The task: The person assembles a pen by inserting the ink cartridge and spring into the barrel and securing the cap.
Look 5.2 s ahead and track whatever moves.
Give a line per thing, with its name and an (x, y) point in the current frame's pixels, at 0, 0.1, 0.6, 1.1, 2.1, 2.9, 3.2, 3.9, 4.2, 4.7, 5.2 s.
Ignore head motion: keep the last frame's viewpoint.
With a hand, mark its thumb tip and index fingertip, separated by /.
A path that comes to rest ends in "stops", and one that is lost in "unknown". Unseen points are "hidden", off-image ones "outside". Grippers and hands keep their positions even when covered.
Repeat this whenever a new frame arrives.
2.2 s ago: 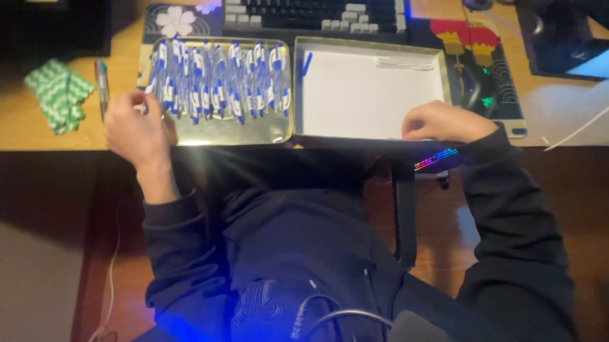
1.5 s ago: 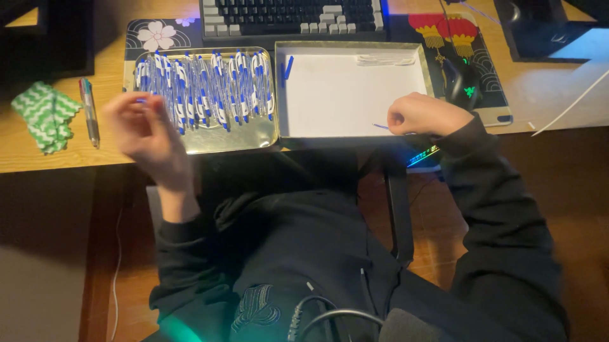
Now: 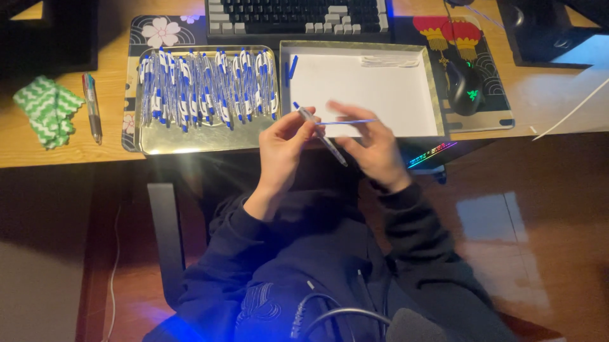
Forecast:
clear pen barrel with white clip: (321, 135) (313, 139) (289, 138) (310, 147) (312, 155) (322, 152) (313, 152) (328, 158) (328, 158) (320, 152) (325, 157)
blue pen clicker cap: (296, 105) (283, 107) (254, 107) (281, 115) (307, 128) (330, 143) (323, 143) (300, 62) (289, 69) stops
blue ink cartridge: (344, 123) (327, 123) (297, 120) (328, 133) hidden hidden hidden (308, 71) hidden hidden hidden
black computer mouse: (465, 87) (465, 87) (464, 80) (466, 87) (469, 65) (464, 88) (464, 88) (464, 88) (464, 88) (464, 88) (467, 81)
left hand: (314, 123)/(309, 108) (303, 122)/(300, 109) (273, 122)/(279, 113) (302, 129)/(302, 118) (318, 147)/(316, 139) (336, 158)/(329, 146) (325, 155)/(320, 144) (333, 168)/(334, 157) (333, 168)/(334, 157) (326, 162)/(327, 151) (329, 164)/(334, 150)
right hand: (329, 138)/(337, 106) (397, 101)/(395, 76) (455, 90)/(470, 65) (439, 83)/(428, 91) (478, 72)/(475, 60) (381, 110)/(379, 116) (320, 148)/(314, 143) (305, 77)/(309, 79) (287, 87)/(290, 68) (378, 40)/(372, 40) (454, 73)/(473, 58)

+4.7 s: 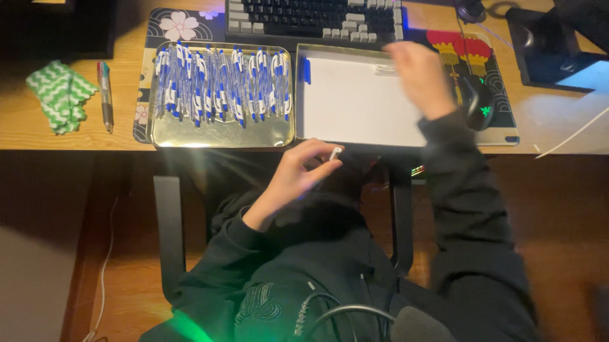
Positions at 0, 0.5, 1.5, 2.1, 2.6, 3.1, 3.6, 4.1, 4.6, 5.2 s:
clear pen barrel with white clip: (334, 155) (339, 159) (335, 161) (332, 167) (326, 169) (335, 160) (335, 138) (364, 105) (409, 63) (396, 99)
blue ink cartridge: hidden hidden hidden hidden hidden hidden hidden (409, 104) (406, 93) (404, 85)
blue ink cartridge: hidden hidden hidden hidden hidden hidden hidden (336, 132) (325, 110) (327, 108)
black computer mouse: (478, 103) (479, 94) (477, 85) (472, 85) (471, 86) (470, 86) (467, 99) stops
left hand: (339, 165)/(341, 154) (343, 166)/(347, 154) (340, 168)/(344, 156) (338, 165)/(341, 146) (325, 152)/(330, 141) (306, 134)/(303, 131) (298, 133)/(304, 133) (321, 147)/(327, 150) (308, 137)/(313, 139) (305, 135)/(312, 136)
right hand: (396, 49)/(389, 48) (465, 86)/(484, 72) (465, 81)/(481, 66) (458, 82)/(471, 65) (459, 85)/(470, 70) (461, 86)/(468, 73) (406, 114)/(399, 117) (364, 102)/(361, 94) (405, 73)/(398, 72) (404, 101)/(399, 93)

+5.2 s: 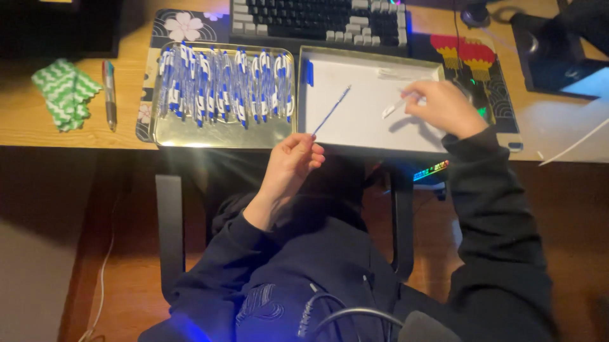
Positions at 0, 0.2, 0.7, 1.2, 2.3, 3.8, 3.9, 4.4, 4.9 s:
clear pen barrel with white clip: (400, 104) (402, 88) (408, 82) stops
blue ink cartridge: (408, 90) (408, 88) (400, 97) hidden (327, 111) (409, 144) stops
blue ink cartridge: (331, 110) (332, 112) (349, 127) (345, 150) (279, 107) hidden hidden hidden hidden
left hand: (308, 137)/(315, 138) (309, 137)/(315, 139) (321, 145)/(326, 149) (328, 158)/(332, 162) (269, 124)/(277, 134) (314, 141)/(323, 142) stops
right hand: (408, 105)/(403, 97) (409, 100)/(411, 91) (383, 111)/(377, 93) (345, 78)/(336, 77) (314, 130)/(314, 125) (459, 104)/(481, 83) (458, 105)/(470, 84) (455, 108)/(463, 87) (456, 107)/(461, 88)

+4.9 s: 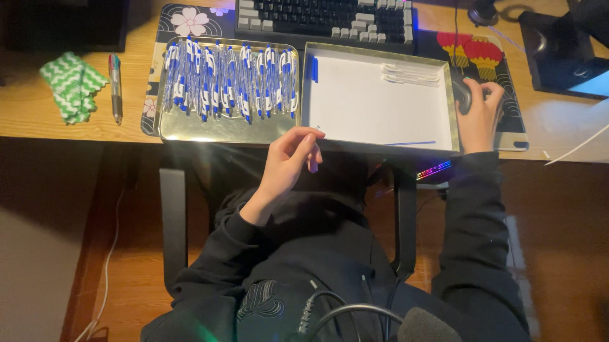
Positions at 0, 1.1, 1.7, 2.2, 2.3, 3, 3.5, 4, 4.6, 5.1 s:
black computer mouse: (468, 97) (468, 97) (467, 95) (467, 95) (468, 94) (471, 94) (485, 102) (475, 89) (464, 89) (474, 92)
left hand: (312, 137)/(324, 138) (298, 166)/(299, 155) (292, 160)/(294, 150) (251, 179)/(256, 169) stops
right hand: (459, 104)/(464, 85) (456, 104)/(464, 83) (456, 102)/(463, 82) (454, 102)/(463, 81) (453, 102)/(463, 81) (460, 103)/(471, 74) (474, 110)/(491, 94) (463, 93)/(477, 73) (449, 93)/(455, 73) (463, 89)/(472, 76)

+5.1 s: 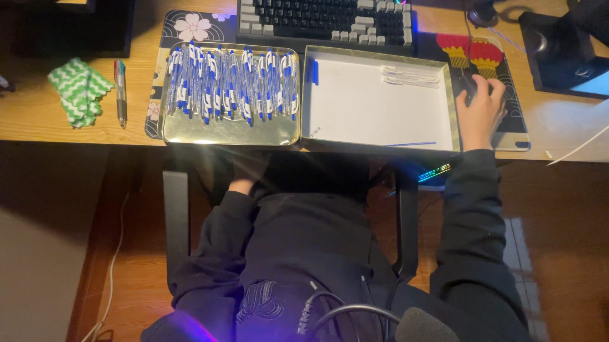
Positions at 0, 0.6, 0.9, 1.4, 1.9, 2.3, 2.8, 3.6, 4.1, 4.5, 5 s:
black computer mouse: (475, 96) (478, 98) (478, 99) (476, 98) (484, 101) (475, 106) (474, 108) (479, 104) (471, 108) (475, 106) (483, 106)
blue and white retractable pen: hidden hidden hidden hidden hidden hidden hidden hidden (247, 74) (241, 93) (240, 119)
right hand: (464, 93)/(473, 80) (471, 94)/(480, 82) (469, 96)/(480, 83) (467, 97)/(475, 83) (472, 96)/(488, 83) (469, 109)/(474, 92) (462, 110)/(471, 94) (468, 102)/(478, 88) (459, 110)/(467, 94) (466, 107)/(478, 92) (477, 92)/(474, 87)

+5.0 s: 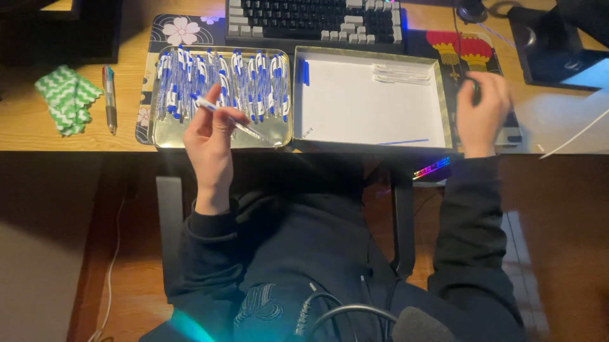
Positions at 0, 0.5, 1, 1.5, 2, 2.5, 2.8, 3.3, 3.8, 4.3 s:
black computer mouse: (472, 99) (464, 101) (471, 101) (469, 100) (469, 98) (463, 96) (464, 98) (462, 97) (459, 98) (459, 103)
blue and white retractable pen: (228, 118) (243, 128) (246, 126) (242, 132) (242, 132) (241, 137) (226, 136) (224, 135) (219, 137) (219, 145)
left hand: (225, 111)/(222, 87) (236, 111)/(221, 92) (233, 111)/(212, 87) (230, 117)/(211, 102) (227, 110)/(198, 87) (230, 114)/(204, 92) (217, 112)/(219, 98) (205, 112)/(220, 101) (195, 113)/(217, 99) (196, 111)/(221, 121)
right hand: (466, 84)/(463, 80) (436, 91)/(431, 90) (458, 99)/(471, 85) (461, 100)/(470, 87) (458, 97)/(468, 83) (451, 96)/(462, 78) (451, 96)/(461, 81) (455, 101)/(464, 85) (450, 98)/(457, 84) (450, 104)/(455, 90)

